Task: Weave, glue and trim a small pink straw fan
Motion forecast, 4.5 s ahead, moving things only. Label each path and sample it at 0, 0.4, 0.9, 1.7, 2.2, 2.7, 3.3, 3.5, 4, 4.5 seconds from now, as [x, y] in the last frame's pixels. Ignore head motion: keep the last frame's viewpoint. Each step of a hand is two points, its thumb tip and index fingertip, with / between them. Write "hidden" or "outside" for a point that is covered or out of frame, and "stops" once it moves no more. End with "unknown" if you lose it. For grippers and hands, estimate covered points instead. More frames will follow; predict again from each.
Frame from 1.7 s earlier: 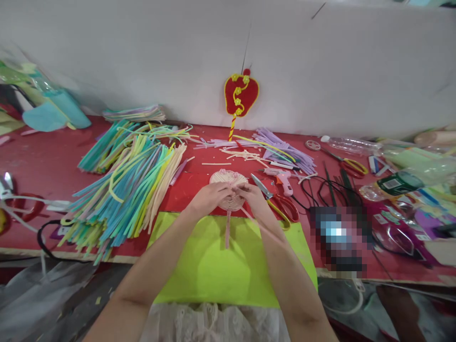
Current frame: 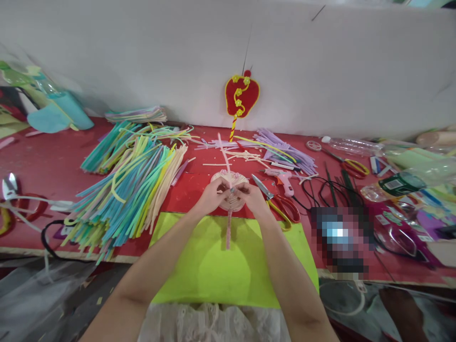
long pink pipe cleaner: [228, 168] [219, 163] [229, 171] [229, 165] [221, 165] [216, 167] [229, 167] [226, 164] stops

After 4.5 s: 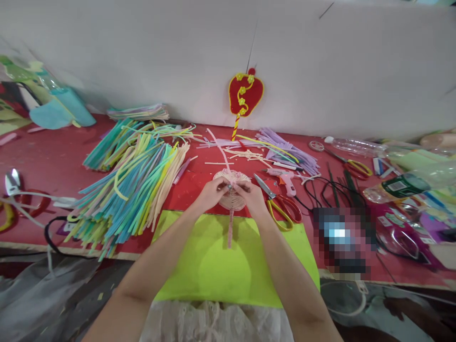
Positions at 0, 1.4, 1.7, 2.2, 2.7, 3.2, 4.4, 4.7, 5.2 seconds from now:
long pink pipe cleaner: [226, 161] [241, 161] [246, 169] [249, 162] [249, 166] [258, 172] [260, 174] [255, 169] [226, 163]

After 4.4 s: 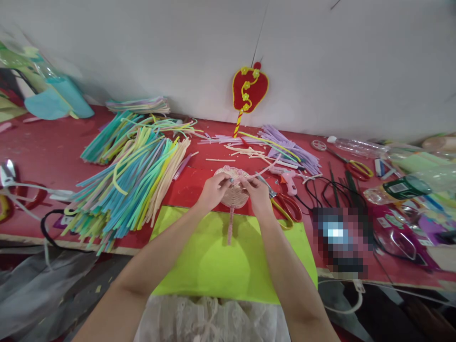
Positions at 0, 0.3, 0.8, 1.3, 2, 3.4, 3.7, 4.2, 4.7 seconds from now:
long pink pipe cleaner: [262, 172] [258, 167] [228, 159] [266, 185] [263, 198] [215, 192] [230, 188] [231, 187] [232, 215]
left hand: [231, 182]/[233, 183] [232, 186]/[234, 189] [231, 191]/[233, 193] [225, 178]/[224, 183] [227, 178]/[224, 179] [229, 188]/[232, 185] [231, 188]/[235, 187] [230, 188]/[232, 186] [232, 190]/[237, 188]
right hand: [242, 179]/[241, 182] [242, 180]/[242, 183] [237, 183]/[237, 183] [234, 184]/[233, 183] [232, 185]/[230, 182] [236, 186]/[235, 194] [236, 186]/[235, 195] [236, 185]/[235, 193] [246, 183]/[245, 191]

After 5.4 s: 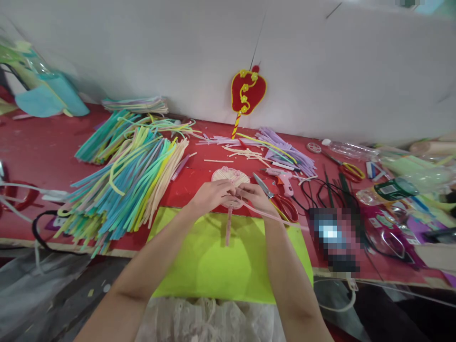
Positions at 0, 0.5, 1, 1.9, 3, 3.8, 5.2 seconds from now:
long pink pipe cleaner: [260, 212] [263, 209] [262, 193] [264, 186] [259, 179] [273, 182] [269, 182]
left hand: [237, 198]/[233, 197] [239, 197]/[234, 191] [235, 197]/[232, 195] [234, 193]/[229, 193] [232, 184]/[232, 182] stops
right hand: [236, 191]/[237, 198] [235, 190]/[236, 197] [234, 194]/[232, 198] [235, 193]/[232, 198] [236, 182]/[229, 189] [237, 183]/[240, 182] [238, 181]/[237, 182]

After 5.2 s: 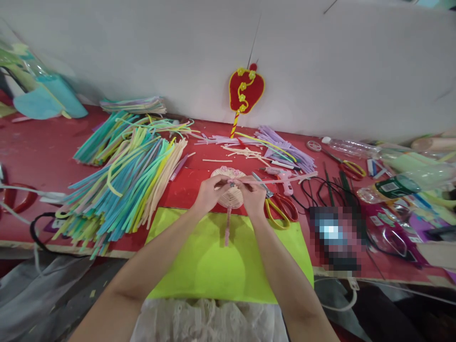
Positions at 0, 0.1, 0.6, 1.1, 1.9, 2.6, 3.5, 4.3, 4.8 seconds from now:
long pink pipe cleaner: [267, 181] [267, 181] [260, 178] [247, 206] [239, 208] [240, 207] [239, 208] [235, 202] [237, 197]

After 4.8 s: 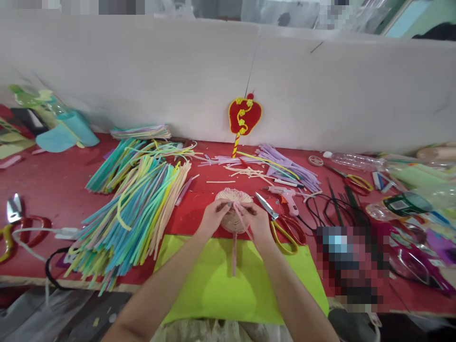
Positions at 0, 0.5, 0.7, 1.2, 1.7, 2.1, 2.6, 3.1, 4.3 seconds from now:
long pink pipe cleaner: [243, 223] [244, 227] [240, 229] [232, 244] [232, 250] [231, 263] [230, 264] [232, 268] [241, 262]
left hand: [230, 206]/[233, 204] [231, 209]/[234, 203] [233, 211]/[236, 201] [239, 217]/[240, 212] [233, 221]/[235, 223] [231, 232]/[234, 233] [232, 234]/[234, 233] [232, 235]/[234, 234] [234, 237]/[236, 234]
right hand: [239, 207]/[238, 205] [240, 208]/[239, 208] [244, 206]/[242, 205] [247, 219]/[247, 217] [239, 219]/[238, 221] [237, 232]/[236, 229] [238, 235]/[238, 231] [236, 238]/[235, 234] [239, 238]/[238, 231]

